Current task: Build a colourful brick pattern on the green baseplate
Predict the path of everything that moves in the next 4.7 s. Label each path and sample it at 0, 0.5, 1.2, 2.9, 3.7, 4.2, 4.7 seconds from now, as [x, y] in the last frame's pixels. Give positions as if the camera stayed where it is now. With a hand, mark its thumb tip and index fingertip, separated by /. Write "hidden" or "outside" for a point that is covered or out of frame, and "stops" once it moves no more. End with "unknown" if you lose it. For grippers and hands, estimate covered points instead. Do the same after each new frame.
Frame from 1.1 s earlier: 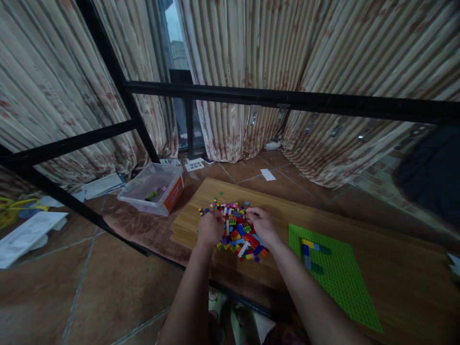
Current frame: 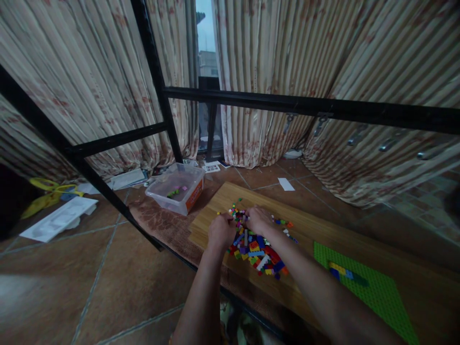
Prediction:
thin white brick: hidden [251, 210] [255, 223] [260, 226] [261, 223] hidden hidden
left hand: [233, 221]/[236, 223] [242, 217]/[243, 222] [256, 217]/[255, 222] [264, 217]/[260, 223] [256, 212]/[257, 219] [250, 213]/[248, 220] unknown
right hand: [245, 224]/[246, 219] [251, 214]/[249, 210] [256, 215]/[255, 220] [261, 213]/[261, 225] [261, 214]/[261, 224] [261, 227]/[257, 227] [256, 218]/[252, 216]

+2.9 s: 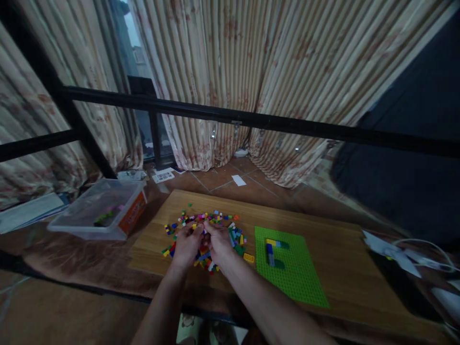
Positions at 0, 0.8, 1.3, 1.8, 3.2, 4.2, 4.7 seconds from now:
right hand: [205, 217]/[208, 228] [205, 218]/[207, 227] [211, 230]/[208, 231] [203, 223]/[200, 222] [202, 224]/[199, 228] unknown

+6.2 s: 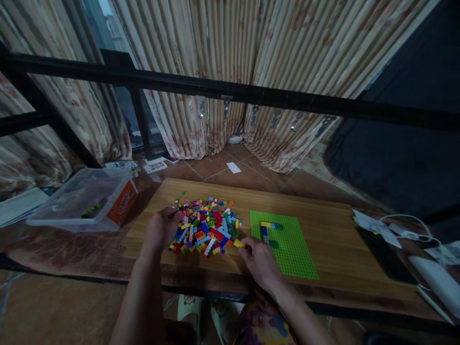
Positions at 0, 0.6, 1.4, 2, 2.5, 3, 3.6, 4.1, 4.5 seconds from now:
yellow rectangular brick: [239, 243] [290, 248] [285, 244] stops
left hand: [179, 213]/[180, 218] [246, 232]/[248, 235] [266, 247]/[267, 248] [279, 255]/[284, 248] [278, 255]/[281, 249] [278, 262]/[281, 244] [281, 263]/[281, 248] stops
right hand: [242, 247]/[239, 247] [296, 250]/[290, 247] [289, 248]/[284, 242] [287, 246]/[282, 244] [285, 245]/[281, 244] [291, 239]/[289, 245] [282, 242]/[291, 250] [282, 242]/[294, 250] [286, 242]/[291, 251]

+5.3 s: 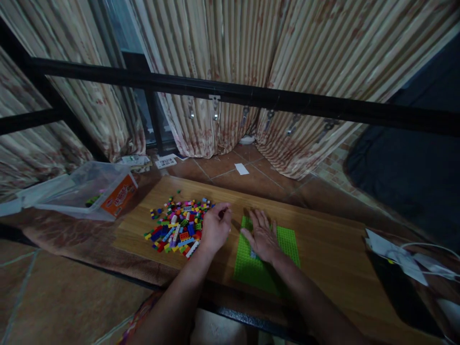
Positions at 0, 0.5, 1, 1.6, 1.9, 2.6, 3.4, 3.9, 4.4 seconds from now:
small orange brick: hidden hidden [201, 252] [205, 248] [213, 251] [276, 241] [277, 241] [275, 242] hidden
left hand: [231, 210]/[234, 205] [199, 200]/[199, 196] [174, 198]/[175, 194] [162, 196]/[162, 191] [174, 197]/[174, 192] [237, 220]/[238, 218] [247, 228]/[250, 228] stops
right hand: [244, 228]/[252, 211] [243, 230]/[249, 214] [253, 228]/[253, 216] [213, 250]/[215, 247] [218, 255]/[218, 252] [278, 245]/[275, 240] [279, 242]/[278, 239] [275, 239]/[277, 238] [274, 240]/[279, 240]

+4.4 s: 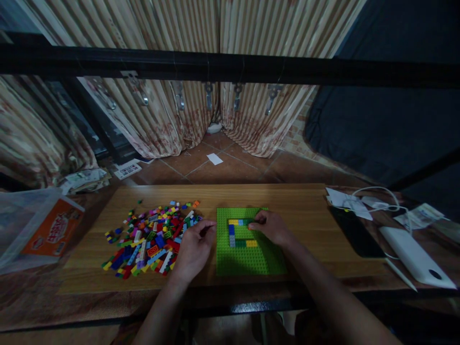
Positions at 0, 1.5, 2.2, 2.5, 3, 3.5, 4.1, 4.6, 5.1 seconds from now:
dark green brick: hidden [217, 223] [247, 228] [247, 234] [251, 234] stops
left hand: [216, 227]/[220, 226] [214, 229]/[217, 225] [246, 239]/[248, 230] [243, 239]/[244, 228] [249, 247]/[252, 229] [251, 248]/[252, 230] [251, 246]/[251, 228] [252, 252]/[255, 235] [248, 253]/[253, 239]
right hand: [251, 225]/[256, 224] [244, 223]/[244, 226] [249, 225]/[246, 224] [259, 229]/[255, 227] [254, 231]/[251, 231] [255, 231]/[252, 231] [253, 228]/[256, 239] [252, 229]/[259, 240] [251, 229]/[260, 241]

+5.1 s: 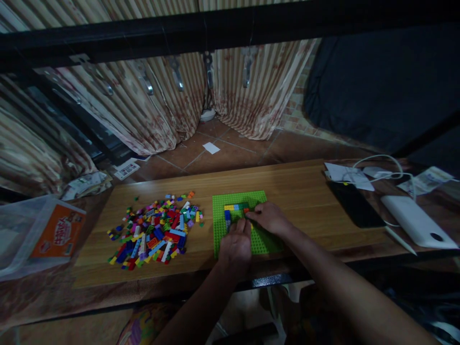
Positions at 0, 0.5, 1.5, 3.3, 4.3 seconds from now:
left hand: [244, 236]/[249, 222] [245, 240]/[249, 224] [175, 211]/[174, 198] [165, 277]/[169, 265] [224, 265]/[220, 237]
right hand: [246, 213]/[256, 223] [251, 204]/[258, 217] [220, 216]/[219, 191] [279, 219]/[271, 207] [264, 227]/[259, 218]

